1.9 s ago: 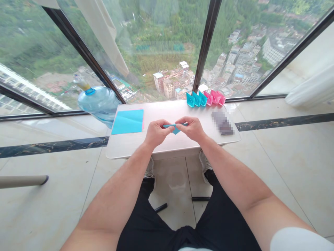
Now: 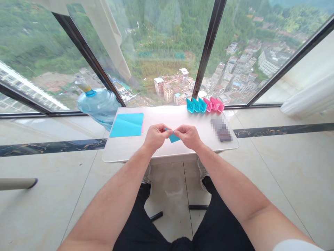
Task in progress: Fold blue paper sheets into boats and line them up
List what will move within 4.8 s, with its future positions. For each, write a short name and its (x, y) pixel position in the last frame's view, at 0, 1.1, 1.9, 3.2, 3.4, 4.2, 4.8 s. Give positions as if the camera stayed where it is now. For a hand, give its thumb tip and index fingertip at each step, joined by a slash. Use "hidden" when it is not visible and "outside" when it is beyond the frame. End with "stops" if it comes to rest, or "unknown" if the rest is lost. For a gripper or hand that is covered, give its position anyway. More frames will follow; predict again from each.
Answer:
blue folded paper boat: (173, 137) (172, 133) (173, 129) (173, 131) (173, 130) (176, 130) (177, 127)
left hand: (174, 131)/(172, 132) (170, 132)/(169, 134) (177, 130)/(173, 123) (175, 130)/(171, 123) (175, 129)/(172, 124) (175, 130)/(174, 128) (176, 129)/(174, 126)
right hand: (174, 132)/(175, 134) (177, 128)/(177, 129) (173, 130)/(174, 128) (178, 129)/(173, 125) (178, 129)/(173, 124) (179, 130)/(177, 131) (181, 128)/(180, 125)

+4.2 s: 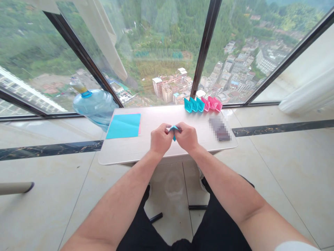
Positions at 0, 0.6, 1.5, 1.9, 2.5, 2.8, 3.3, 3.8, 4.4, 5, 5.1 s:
blue folded paper boat: (174, 130) (175, 128) (167, 125) (166, 126) (167, 127) (167, 128) (166, 128) (168, 127) (172, 126) stops
left hand: (173, 130)/(172, 128) (173, 129)/(172, 126) (169, 124)/(166, 118) (171, 127)/(167, 121) (171, 128)/(168, 124) (170, 130)/(169, 127) (171, 131)/(168, 129) (170, 126)/(168, 122) (173, 128)/(172, 126) (177, 129)/(174, 128) (177, 129)/(174, 129)
right hand: (176, 130)/(174, 131) (179, 128)/(177, 125) (177, 127)/(174, 121) (173, 128)/(174, 126) (174, 129)/(175, 130) (173, 131)/(174, 131) (174, 133)/(173, 131) (171, 128)/(175, 121) (168, 132)/(175, 130) (173, 126)/(174, 125) (173, 126)/(174, 125)

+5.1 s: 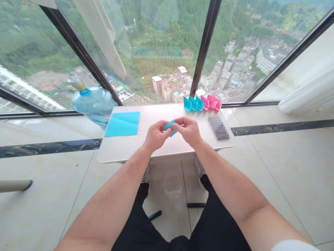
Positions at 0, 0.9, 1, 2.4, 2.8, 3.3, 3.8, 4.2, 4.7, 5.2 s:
left hand: (176, 128)/(173, 127) (176, 128)/(173, 128) (176, 128)/(173, 128) (180, 133)/(177, 130) (180, 135)/(177, 133) (176, 127)/(174, 130) (177, 132)/(173, 130) (174, 136)/(174, 134) (175, 136)/(173, 135) (172, 131)/(170, 130)
right hand: (172, 125)/(173, 123) (171, 124)/(173, 124) (171, 124)/(173, 124) (176, 119)/(178, 124) (177, 118)/(178, 123) (173, 125)/(177, 128) stops

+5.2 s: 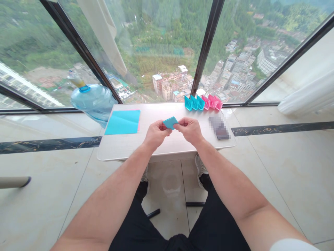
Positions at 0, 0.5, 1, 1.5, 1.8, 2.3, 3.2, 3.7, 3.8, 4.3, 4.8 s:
blue folded paper boat: (170, 123) (167, 123) (167, 122) (167, 122) (167, 122) (170, 125) (167, 126) (171, 134) (171, 134) (170, 132) (171, 131)
left hand: (173, 130)/(171, 129) (172, 127)/(168, 120) (169, 123)/(168, 118) (168, 122)/(168, 118) (167, 122)/(167, 118) (170, 121)/(168, 120) (166, 118)/(163, 118) (171, 126)/(173, 126) (171, 125)/(173, 125) (167, 123)/(170, 121) (172, 127)/(172, 129)

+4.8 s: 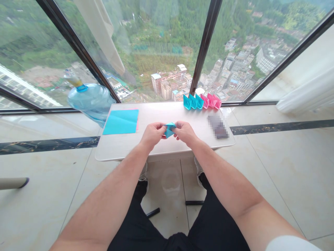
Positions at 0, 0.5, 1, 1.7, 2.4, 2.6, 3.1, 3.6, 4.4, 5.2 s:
blue folded paper boat: (170, 130) (170, 134) (170, 132) (169, 130) (163, 126) (166, 128) (165, 129) (167, 128) (166, 124) (167, 122)
left hand: (170, 127)/(170, 128) (168, 130)/(167, 132) (168, 131)/(167, 133) (169, 135)/(170, 134) (168, 131)/(169, 131) (167, 131)/(168, 127) (158, 128)/(159, 125) (164, 127)/(161, 125) (163, 122)/(160, 119) (159, 117)/(159, 117)
right hand: (169, 129)/(172, 130) (172, 129)/(174, 132) (173, 129)/(175, 132) (173, 131)/(173, 130) (169, 131)/(166, 130) (173, 128)/(172, 132) (174, 130)/(174, 135) (174, 127)/(171, 124) (172, 127)/(171, 121) (174, 127)/(169, 118)

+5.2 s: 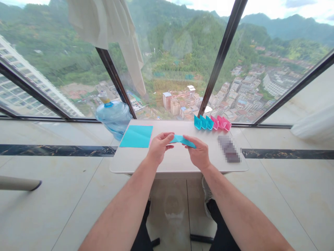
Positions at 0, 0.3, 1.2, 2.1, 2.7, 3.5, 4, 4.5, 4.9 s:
blue folded paper boat: (181, 140) (179, 144) (179, 145) (177, 147) (179, 139) (181, 146) (181, 150) (181, 151) (181, 145)
left hand: (174, 136)/(173, 135) (176, 143)/(173, 140) (175, 142)/(173, 141) (176, 143)/(173, 146) (179, 142)/(176, 142) (182, 147)/(183, 140) (178, 148)/(180, 150) (178, 150)/(181, 151) (179, 148)/(178, 137)
right hand: (187, 146)/(183, 137) (181, 147)/(182, 137) (184, 145)/(183, 143) (188, 140)/(186, 140) (181, 145)/(181, 143) (184, 148)/(184, 150) (185, 149)/(182, 152) (184, 149)/(182, 152) (186, 148)/(184, 149)

